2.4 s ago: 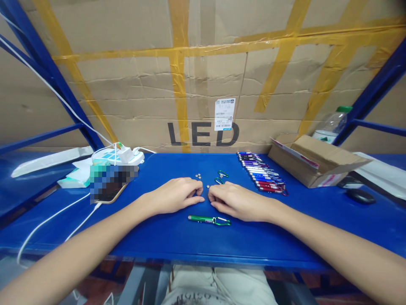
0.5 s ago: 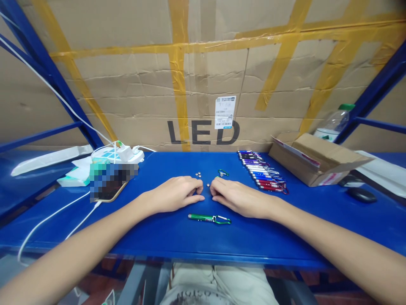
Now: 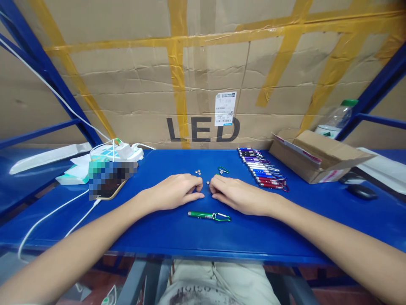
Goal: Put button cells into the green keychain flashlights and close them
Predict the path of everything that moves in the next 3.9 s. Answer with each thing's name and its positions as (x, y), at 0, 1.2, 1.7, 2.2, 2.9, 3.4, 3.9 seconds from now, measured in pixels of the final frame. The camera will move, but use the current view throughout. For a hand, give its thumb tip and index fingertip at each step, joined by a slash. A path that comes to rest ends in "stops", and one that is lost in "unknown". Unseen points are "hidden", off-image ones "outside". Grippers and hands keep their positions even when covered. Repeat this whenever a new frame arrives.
green keychain flashlight with carabiner: (207, 216) (207, 216) (207, 216) (206, 235) (207, 212) stops
left hand: (205, 196)/(197, 194) (205, 195)/(198, 194) (203, 189)/(199, 191) (213, 220)/(208, 207) (217, 220)/(217, 214) (203, 189)/(201, 192) (173, 195)/(179, 195)
right hand: (214, 196)/(217, 198) (215, 183)/(215, 185) (218, 175)/(217, 177) (219, 174)/(218, 176) (220, 173)/(218, 177) (218, 176)/(218, 179) (218, 176)/(218, 180)

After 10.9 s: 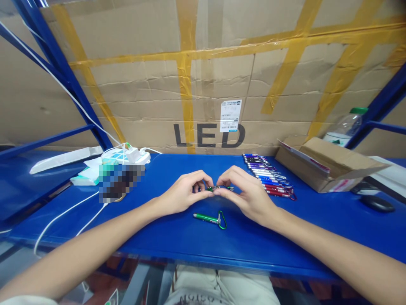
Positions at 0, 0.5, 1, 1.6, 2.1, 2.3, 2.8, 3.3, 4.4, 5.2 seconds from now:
green flashlight barrel: (209, 189) (208, 187) (208, 187) (203, 175) (204, 175) (206, 176) (205, 176) (205, 176) (208, 184) (209, 186)
left hand: (215, 192)/(213, 189) (212, 190)/(212, 187) (213, 191)/(212, 188) (207, 179)/(204, 175) (208, 180)/(204, 176) (209, 181)/(205, 177) (208, 182)/(205, 177) (209, 181)/(206, 177) (210, 189)/(209, 185) (210, 191)/(211, 187)
right hand: (216, 190)/(219, 189) (217, 194)/(214, 190) (218, 193)/(214, 192) (220, 189)/(210, 186) (220, 191)/(214, 193) (220, 192)/(220, 196) (218, 195)/(221, 198) (222, 194)/(218, 194) (220, 185)/(218, 185) (220, 186)/(217, 186)

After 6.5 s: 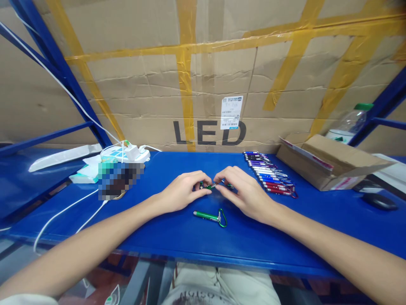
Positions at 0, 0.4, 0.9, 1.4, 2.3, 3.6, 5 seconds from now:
green flashlight barrel: (209, 186) (209, 188) (207, 181) (208, 176) (209, 177) (209, 179) (208, 176)
left hand: (212, 191)/(212, 188) (212, 192)/(212, 189) (209, 185)/(209, 181) (209, 182)/(207, 177) (210, 182)/(208, 178) (212, 185)/(210, 181) (210, 182)/(208, 177)
right hand: (218, 186)/(215, 186) (217, 188)/(215, 186) (219, 184)/(216, 182) (217, 190)/(214, 189) (216, 190)/(212, 188) (214, 195)/(211, 191) (214, 197)/(209, 192)

